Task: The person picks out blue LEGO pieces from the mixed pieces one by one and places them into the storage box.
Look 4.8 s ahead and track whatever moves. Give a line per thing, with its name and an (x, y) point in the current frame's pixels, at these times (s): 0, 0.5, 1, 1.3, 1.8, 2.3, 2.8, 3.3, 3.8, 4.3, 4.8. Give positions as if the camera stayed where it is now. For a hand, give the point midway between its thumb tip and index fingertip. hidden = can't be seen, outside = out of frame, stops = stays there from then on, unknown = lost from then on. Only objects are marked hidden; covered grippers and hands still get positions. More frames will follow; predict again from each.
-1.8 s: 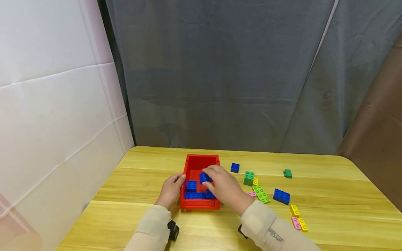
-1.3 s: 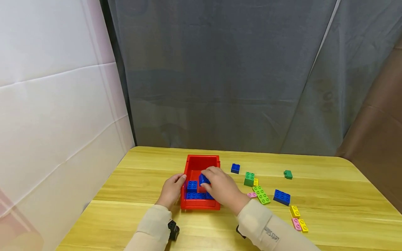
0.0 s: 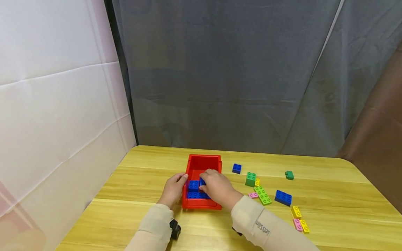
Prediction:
right hand: (191, 182) (190, 184) (190, 185) (190, 187) (190, 188) (189, 188) (188, 186) (187, 184) (185, 179) (189, 170) (199, 164)

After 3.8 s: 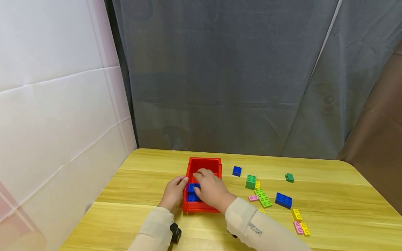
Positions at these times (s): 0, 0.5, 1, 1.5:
right hand: (185, 182) (190, 172) (199, 166) (209, 162)

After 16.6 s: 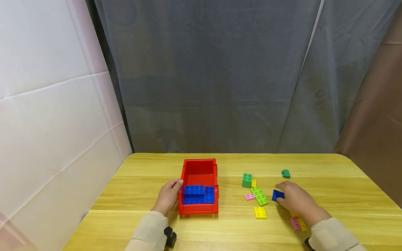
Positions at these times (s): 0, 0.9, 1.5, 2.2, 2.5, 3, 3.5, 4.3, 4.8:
long blue LEGO brick: (279, 196) (279, 196) (278, 195) (278, 196) (278, 195) (278, 195) (276, 192) (269, 189) (265, 188)
right hand: (267, 193) (267, 195) (266, 194) (267, 195) (267, 194) (267, 193) (264, 191) (258, 188) (253, 187)

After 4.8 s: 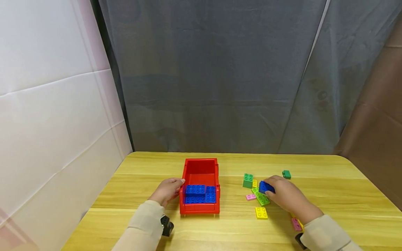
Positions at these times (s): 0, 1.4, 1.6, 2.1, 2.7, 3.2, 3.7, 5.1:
long blue LEGO brick: (267, 188) (253, 184) (250, 184) (244, 183) (235, 181) (226, 179) (219, 178) (204, 171)
right hand: (254, 187) (241, 183) (239, 183) (233, 182) (224, 180) (215, 178) (209, 177) (192, 170)

